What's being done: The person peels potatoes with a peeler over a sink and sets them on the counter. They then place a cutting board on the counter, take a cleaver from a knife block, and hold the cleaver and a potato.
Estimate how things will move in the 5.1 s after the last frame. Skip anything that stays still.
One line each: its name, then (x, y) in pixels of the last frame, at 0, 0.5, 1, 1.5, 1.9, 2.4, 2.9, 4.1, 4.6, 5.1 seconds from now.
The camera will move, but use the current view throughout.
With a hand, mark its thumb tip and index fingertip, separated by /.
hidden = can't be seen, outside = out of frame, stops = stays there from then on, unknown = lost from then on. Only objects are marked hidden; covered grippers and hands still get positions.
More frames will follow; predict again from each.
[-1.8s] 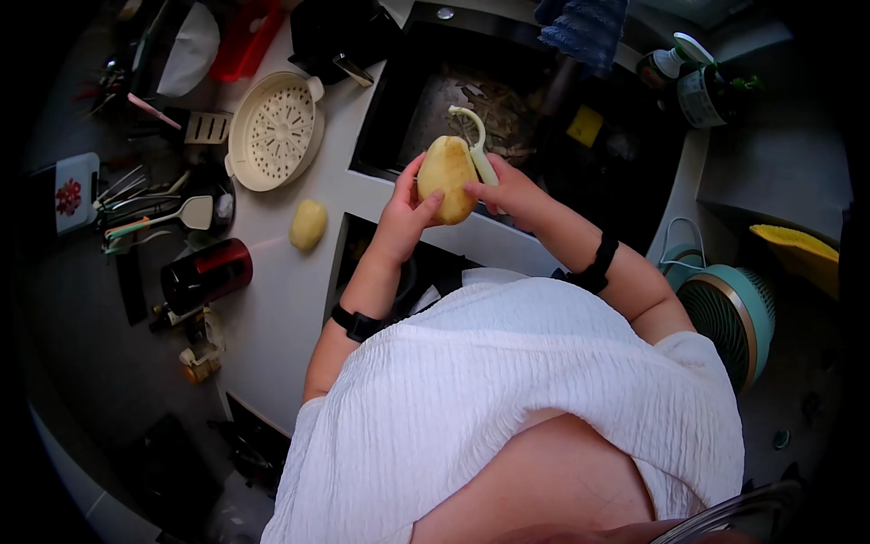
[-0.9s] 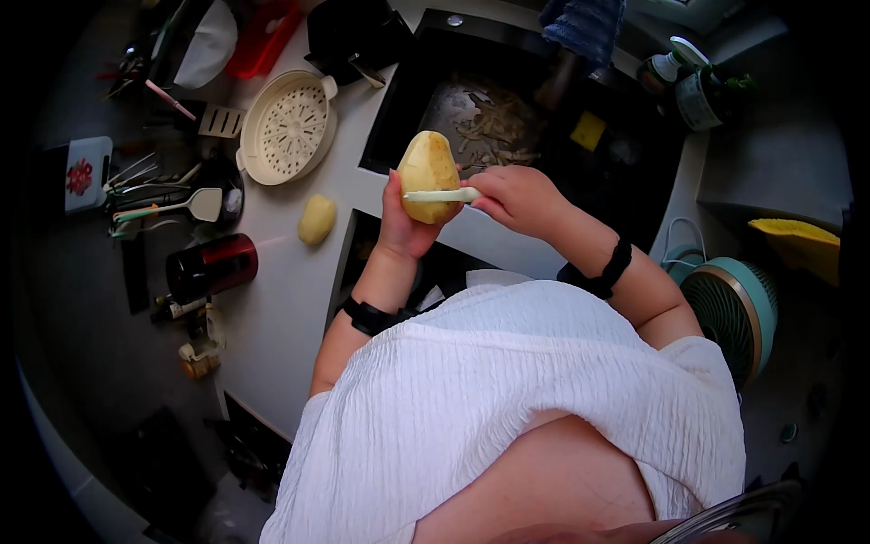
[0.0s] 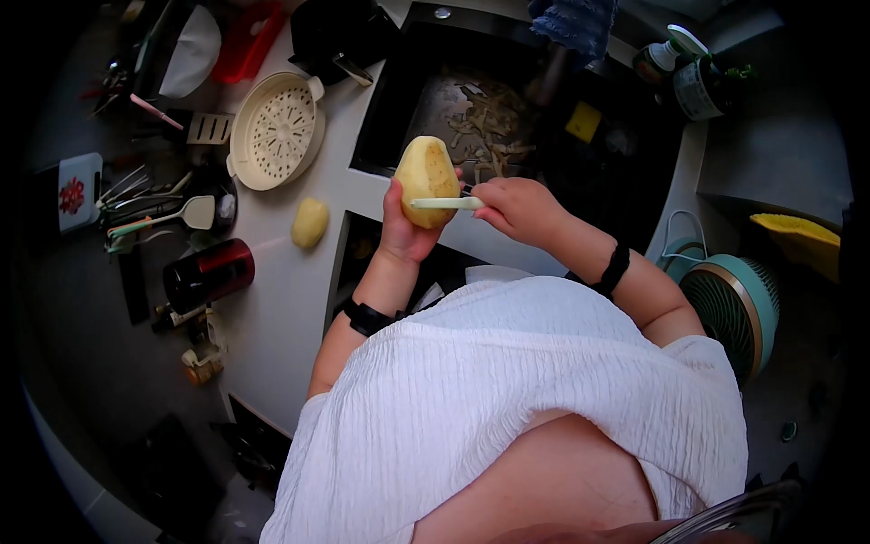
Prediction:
large potato: (427, 181) (430, 177) (445, 185) (403, 165) (416, 170) (427, 179) (433, 184) (444, 192) (434, 186) (434, 187)
pale green peeler: (453, 204) (484, 135) (467, 118) (432, 200) (435, 208) (440, 202) (447, 187) (489, 102) (493, 95) (451, 194)
left hand: (390, 176)/(438, 159) (417, 190)/(414, 148) (401, 165)/(449, 153) (359, 164)/(412, 142) (377, 165)/(427, 147) (396, 170)/(434, 157) (402, 171)/(436, 160) (415, 180)/(455, 167) (402, 169)/(440, 159) (399, 173)/(436, 164)
right hand: (476, 213)/(483, 204) (477, 165)/(474, 162) (464, 183)/(447, 137) (463, 205)/(462, 198) (462, 210)/(462, 198) (465, 207)/(464, 199) (469, 189)/(471, 176) (501, 121)/(516, 124) (487, 121)/(495, 112) (471, 206)/(480, 198)

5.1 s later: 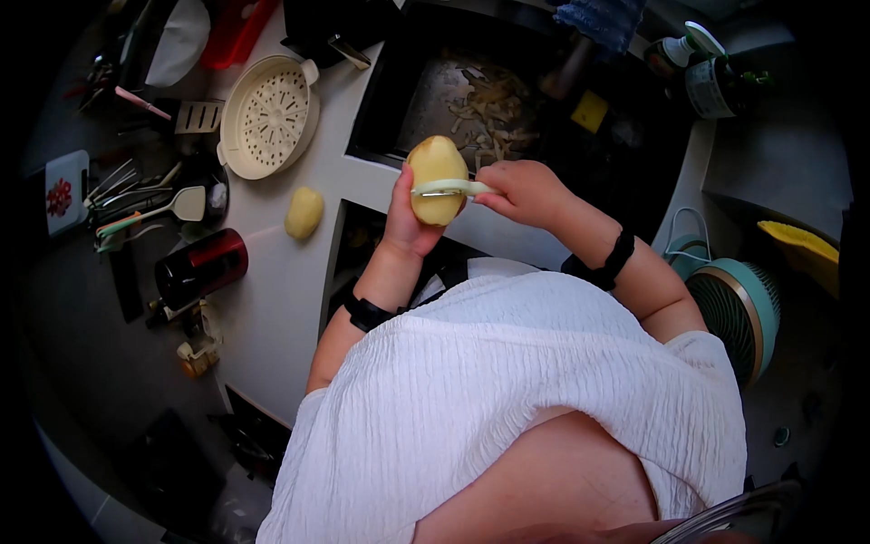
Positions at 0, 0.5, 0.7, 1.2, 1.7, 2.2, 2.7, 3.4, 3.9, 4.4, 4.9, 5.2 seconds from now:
large potato: (438, 178) (432, 179) (435, 179) (446, 180) (442, 187) (438, 186) (436, 177) (439, 177) (427, 185) (394, 211) (392, 205) (405, 201)
pale green peeler: (455, 186) (451, 176) (483, 110) (493, 90) (455, 172) (458, 148) (468, 126) (468, 127) (498, 91) (414, 181) (406, 211) (424, 184)
left hand: (400, 164)/(439, 154) (397, 166)/(434, 154) (399, 166)/(439, 153) (454, 195)/(450, 151) (453, 203)/(446, 159) (449, 202)/(435, 150) (456, 205)/(433, 147) (447, 190)/(430, 143) (434, 208)/(419, 148) (407, 236)/(388, 169) (406, 227)/(385, 167) (418, 223)/(394, 162)
right hand: (477, 200)/(486, 191) (471, 178)/(488, 168) (494, 134)/(509, 136) (476, 125)/(492, 114) (480, 175)/(489, 170) (483, 169)/(496, 171) (488, 151)/(503, 154) (491, 151)/(507, 149) (490, 126)/(507, 113) (438, 204)/(454, 193) (433, 234)/(442, 218) (450, 210)/(461, 197)

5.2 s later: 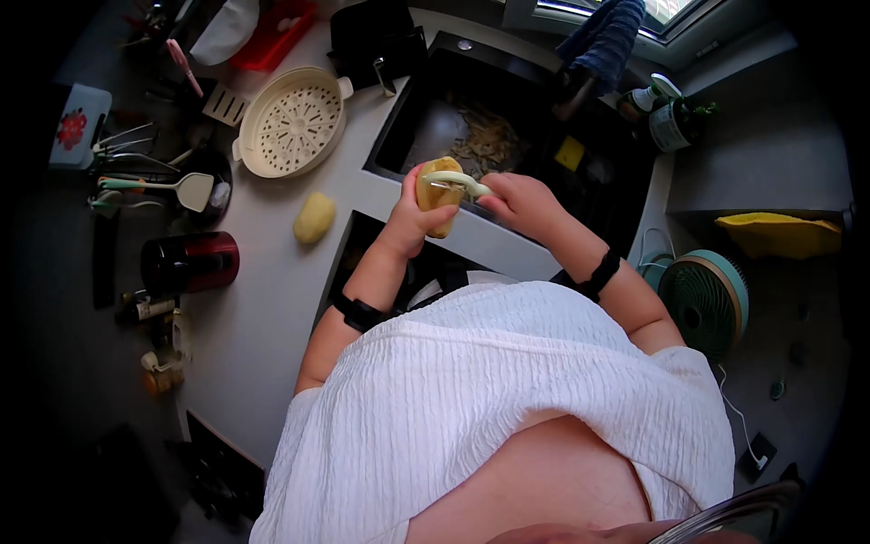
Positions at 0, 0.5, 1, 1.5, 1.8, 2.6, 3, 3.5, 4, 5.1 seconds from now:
large potato: (439, 194) (458, 178) (468, 166) (453, 160) (458, 166) (458, 173) (462, 181) (450, 174) (447, 176) (459, 187)
pale green peeler: (459, 180) (503, 137) (507, 132) (470, 198) (476, 193) (480, 167) (513, 114) (483, 160) (493, 145) (477, 188)
left hand: (454, 210)/(430, 164) (476, 205)/(441, 150) (457, 157)/(445, 135) (438, 150)/(440, 137) (447, 156)/(452, 141) (458, 175)/(447, 144) (458, 180)/(456, 156) (438, 163)/(432, 154) (438, 169)/(433, 157) (471, 199)/(442, 163)
right hand: (481, 201)/(488, 194) (518, 159)/(523, 161) (493, 175)/(480, 159) (496, 205)/(501, 194) (500, 197)/(504, 186) (501, 179)/(508, 170) (525, 135)/(535, 139) (482, 209)/(496, 173) (508, 174)/(503, 162) (504, 193)/(508, 185)

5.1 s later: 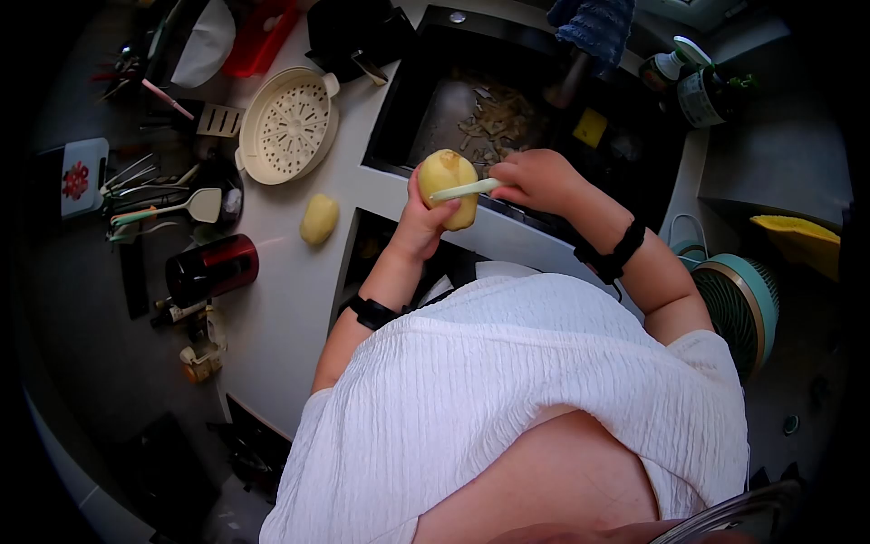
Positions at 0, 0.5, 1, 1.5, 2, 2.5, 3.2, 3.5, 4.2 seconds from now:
large potato: (449, 188) (457, 191) (457, 195) (455, 200) (452, 198) (452, 204) (440, 180) (428, 195) (422, 235)
pale green peeler: (466, 189) (504, 119) (472, 188) (475, 155) (476, 170) (498, 120) (478, 127) (473, 143) (463, 155)
left hand: (459, 203)/(430, 160) (465, 219)/(443, 160) (472, 215)/(446, 162) (463, 228)/(451, 169) (461, 221)/(446, 166) (457, 228)/(446, 175) (446, 193)/(425, 158) (443, 212)/(410, 176) (428, 239)/(399, 221)
right hand: (495, 194)/(503, 182) (522, 140)/(533, 146) (500, 196)/(503, 184) (502, 167)/(508, 159) (502, 183)/(499, 177) (517, 139)/(516, 136) (495, 156)/(490, 164) (491, 168)/(495, 164) (469, 187)/(467, 194)

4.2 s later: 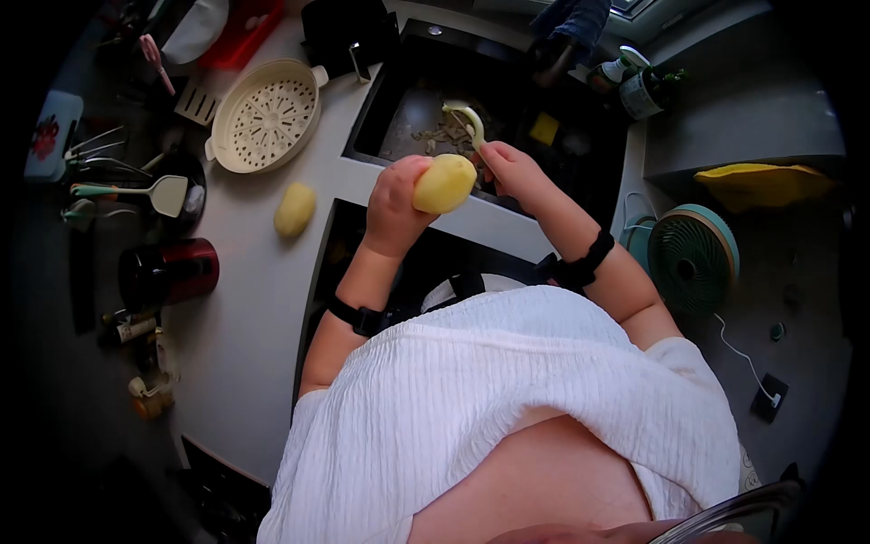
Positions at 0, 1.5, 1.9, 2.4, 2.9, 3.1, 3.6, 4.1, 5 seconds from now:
large potato: (443, 184) (427, 136) (426, 135) (426, 142) (433, 159) (437, 162) (443, 160) (422, 161) (475, 130)
pale green peeler: (472, 121) (467, 132) (482, 109) (451, 155) (451, 181) (468, 118) (498, 91) (549, 131) (501, 129)
left hand: (443, 194)/(429, 164) (401, 125)/(429, 113) (401, 126)/(423, 112) (398, 131)/(426, 113) (399, 145)/(436, 130) (406, 146)/(446, 133) (406, 149)/(447, 129) (384, 144)/(431, 129) (493, 152)/(458, 114)
right hand: (479, 146)/(471, 159) (486, 150)/(493, 150) (492, 134)/(498, 141) (481, 165)/(476, 158) (481, 177)/(477, 162) (490, 143)/(489, 131) (509, 120)/(507, 123) (542, 150)/(533, 154) (490, 137)/(482, 143)

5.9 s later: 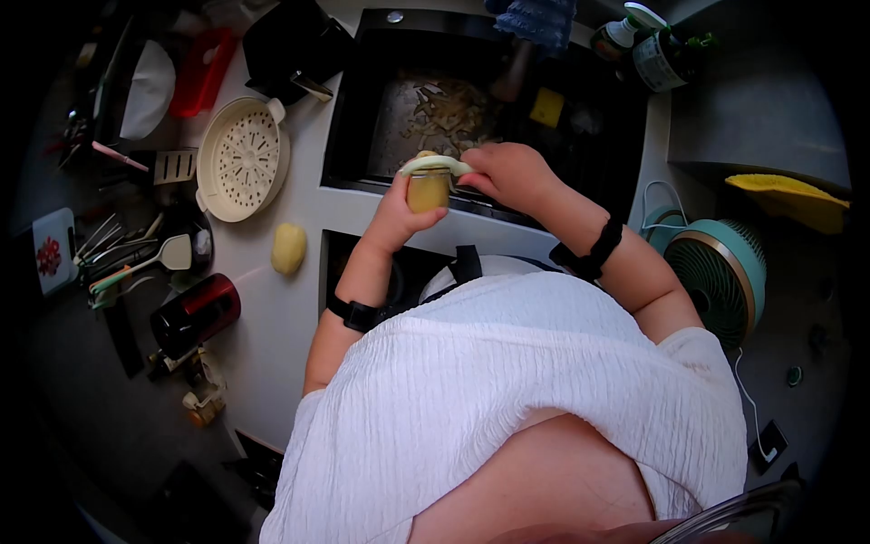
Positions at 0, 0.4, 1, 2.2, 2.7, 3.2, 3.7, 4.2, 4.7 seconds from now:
large potato: (428, 184) (427, 198) (432, 192) (417, 187) (397, 191) (394, 208) (403, 208) (408, 200) hidden
pale green peeler: (439, 163) (472, 128) (481, 129) (454, 135) (457, 155) (443, 178) (554, 82) (536, 87) (475, 108)
left hand: (445, 214)/(424, 161) (441, 232)/(425, 169) (446, 219)/(423, 163) (420, 206)/(424, 162) (418, 206)/(385, 183) (413, 220)/(383, 198) (420, 215)/(393, 195) (425, 208)/(399, 188) unknown
right hand: (461, 181)/(474, 172) (486, 146)/(503, 149) (491, 149)/(507, 150) (458, 173)/(467, 160) (461, 210)/(466, 158) (458, 224)/(456, 175) (548, 94)/(555, 89) (529, 93)/(538, 85) (476, 107)/(463, 111)

